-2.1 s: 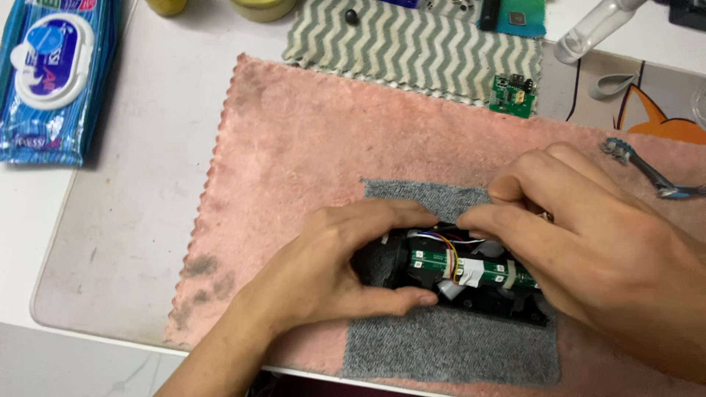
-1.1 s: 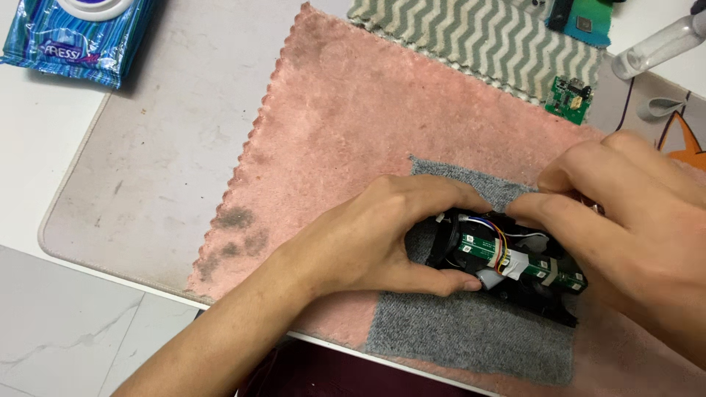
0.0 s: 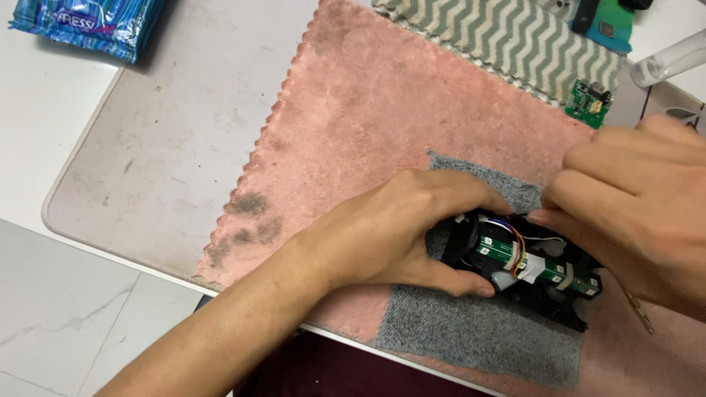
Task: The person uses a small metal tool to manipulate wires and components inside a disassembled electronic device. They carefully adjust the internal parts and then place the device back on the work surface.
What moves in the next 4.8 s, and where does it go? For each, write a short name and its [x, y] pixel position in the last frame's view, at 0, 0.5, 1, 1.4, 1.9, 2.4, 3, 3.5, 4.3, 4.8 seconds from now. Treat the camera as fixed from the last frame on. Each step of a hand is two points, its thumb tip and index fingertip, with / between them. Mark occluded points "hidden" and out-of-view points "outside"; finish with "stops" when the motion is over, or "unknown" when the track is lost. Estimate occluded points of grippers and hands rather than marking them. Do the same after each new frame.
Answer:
black opened device with green circuit strip and wires: [521, 267] [517, 262] [519, 261] [519, 258] [526, 262] [534, 264] [546, 266] [551, 264] [541, 263] [557, 263]
small silver precision screwdriver: hidden hidden hidden hidden hidden hidden hidden [612, 284] [620, 352] outside
left hand: [489, 295]/[510, 218] [490, 291]/[511, 217] [492, 285]/[510, 222] [493, 285]/[511, 216] [495, 290]/[513, 216] [499, 293]/[517, 214] [506, 300]/[524, 208] [504, 290]/[530, 206] [489, 275]/[528, 218] [505, 280]/[537, 200]
right hand: [533, 213]/[571, 213] [520, 234]/[592, 220] [516, 228]/[602, 225] [521, 214]/[593, 218] [507, 218]/[591, 221] [513, 230]/[591, 232] [536, 237]/[580, 236] [633, 294]/[631, 291] [603, 324]/[591, 322] outside

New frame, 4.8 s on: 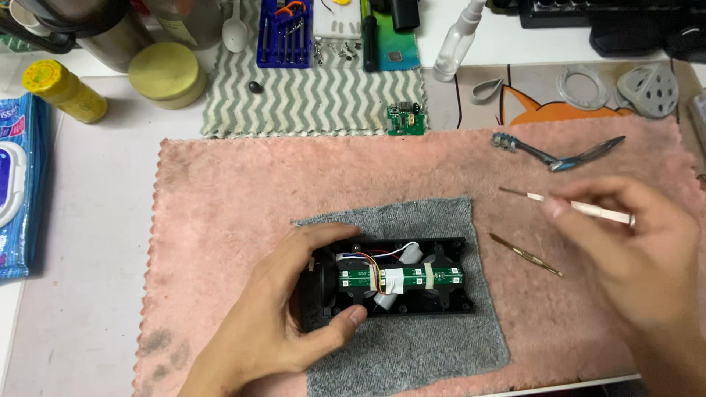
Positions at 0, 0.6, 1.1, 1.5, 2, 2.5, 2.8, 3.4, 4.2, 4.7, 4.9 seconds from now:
small silver precision screwdriver: [574, 205] [427, 198] [444, 194] [478, 302] [459, 309] [453, 303] [478, 300] [542, 292] [501, 299] stops
left hand: [357, 313]/[355, 236] [361, 340]/[348, 242] [365, 336]/[352, 244] [367, 327]/[359, 255] [364, 329]/[361, 278] [363, 330]/[356, 286] [364, 331]/[355, 286] [366, 318]/[380, 300] [376, 317]/[389, 295] stops
right hand: [549, 205]/[555, 191] [413, 212]/[407, 197] [435, 210]/[438, 202] [471, 310]/[462, 300] [468, 310]/[454, 302] [445, 306]/[473, 306] [441, 321]/[482, 302] [523, 295]/[505, 283] [481, 313]/[474, 291] [478, 312]/[469, 293] [474, 315]/[472, 299]

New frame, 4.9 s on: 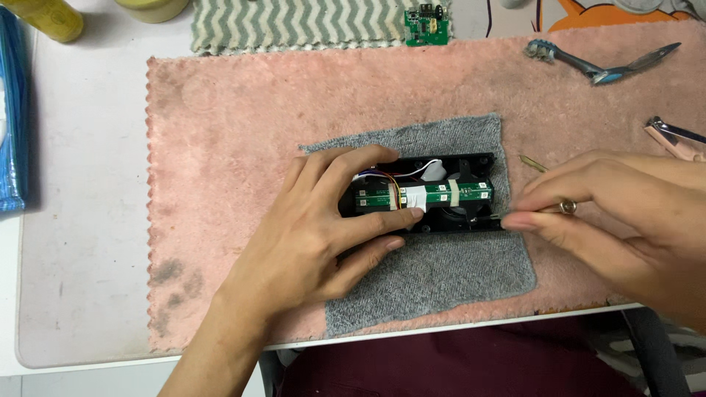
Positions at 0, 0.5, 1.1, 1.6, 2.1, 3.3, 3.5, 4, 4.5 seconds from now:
black opened device with green circuit strip and wires: [417, 194] [418, 195] [422, 196] [423, 194] [422, 197] [456, 194] [458, 195] [465, 197] [455, 190]
small silver precision screwdriver: [543, 211] hidden hidden hidden hidden hidden hidden [530, 179] [560, 168]
left hand: [401, 239]/[416, 216] [403, 239]/[419, 216] [406, 238]/[420, 214] [411, 240]/[425, 213] [408, 248]/[423, 225] [460, 242]/[452, 185] [461, 242]/[448, 193] [461, 241]/[450, 189] [464, 247]/[460, 177]
right hand: [513, 228]/[512, 212] [472, 233]/[572, 219] [480, 227]/[556, 205] [488, 223]/[545, 201] [492, 225]/[543, 207] [522, 228]/[545, 216] [507, 238]/[552, 225] [494, 218]/[572, 236] [536, 187]/[549, 181]

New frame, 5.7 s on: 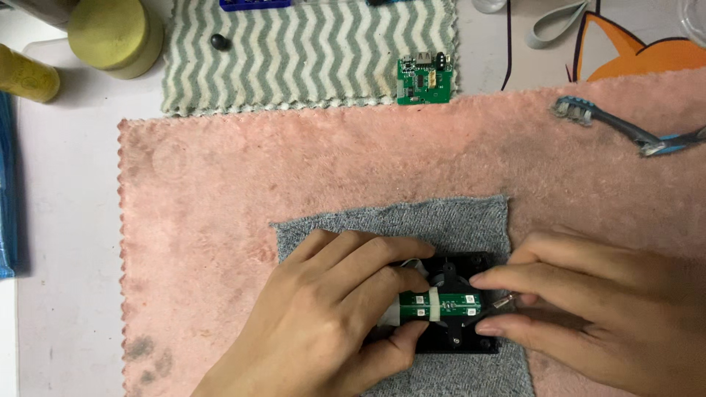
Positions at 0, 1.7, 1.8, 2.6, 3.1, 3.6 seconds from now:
black opened device with green circuit strip and wires: [425, 305] [395, 303] stops
small silver precision screwdriver: [496, 304] [575, 187] [574, 188] [559, 172] [578, 184] [610, 231]
left hand: [428, 318]/[422, 290] outside unknown
right hand: [491, 336]/[472, 281] [538, 188]/[532, 182] [539, 189]/[533, 180] [550, 187]/[529, 164] [558, 196]/[565, 183] [615, 234]/[572, 216]

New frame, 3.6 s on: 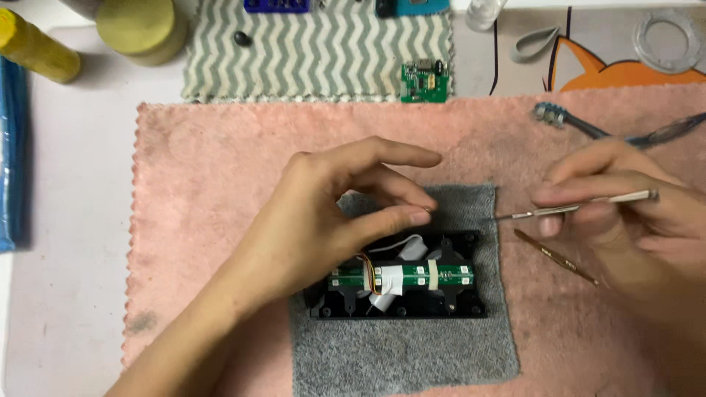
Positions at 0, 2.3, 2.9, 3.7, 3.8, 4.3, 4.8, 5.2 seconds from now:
black opened device with green circuit strip and wires: [395, 278] [422, 283] [423, 282] [422, 275] [421, 276] [425, 278] [430, 278] [432, 279]
small silver precision screwdriver: [576, 206] [519, 256] hidden hidden hidden hidden hidden hidden
left hand: [425, 222]/[435, 160] [410, 257]/[465, 166] [411, 280]/[435, 258] [422, 280]/[450, 210] [425, 283]/[449, 210] stops
right hand: [580, 206]/[546, 196] [516, 267]/[474, 238] [462, 247]/[545, 263] [460, 260]/[529, 244] [461, 267]/[539, 244] [473, 259]/[560, 244] [472, 260]/[559, 257] [483, 252]/[546, 247]

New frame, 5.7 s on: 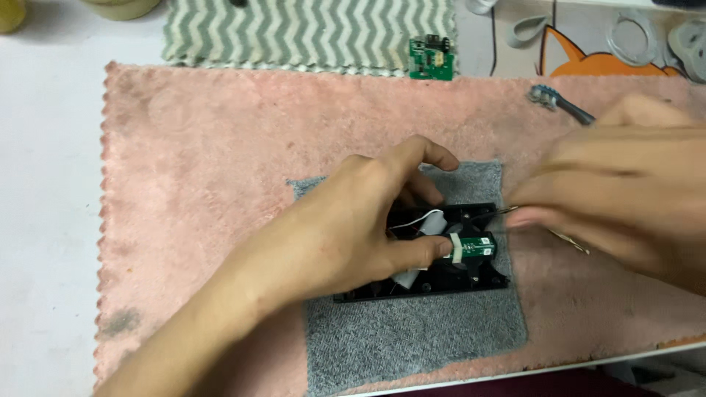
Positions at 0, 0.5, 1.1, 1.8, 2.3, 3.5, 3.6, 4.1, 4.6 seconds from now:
black opened device with green circuit strip and wires: [430, 253] [414, 253] [418, 262] [417, 259] [396, 264] [375, 271] [376, 270] [372, 270] [392, 260]
small silver precision screwdriver: [507, 211] [493, 168] [482, 221] [511, 240] [413, 243] [410, 264] [412, 261] [410, 262] [466, 245]
left hand: [444, 253]/[452, 175] [410, 298]/[420, 213] [396, 294]/[408, 235] [354, 263]/[386, 204] [275, 235]/[341, 216] [285, 247]/[320, 252] [286, 243]/[324, 247] [288, 249]/[306, 268] [289, 260]/[313, 261]
right hand: [512, 223]/[520, 200] [501, 180]/[463, 156] [433, 225]/[434, 227] [449, 211]/[436, 195] [377, 229]/[369, 223] [366, 234]/[372, 239] [369, 233]/[374, 238] [369, 230]/[371, 234] [408, 209]/[394, 203]

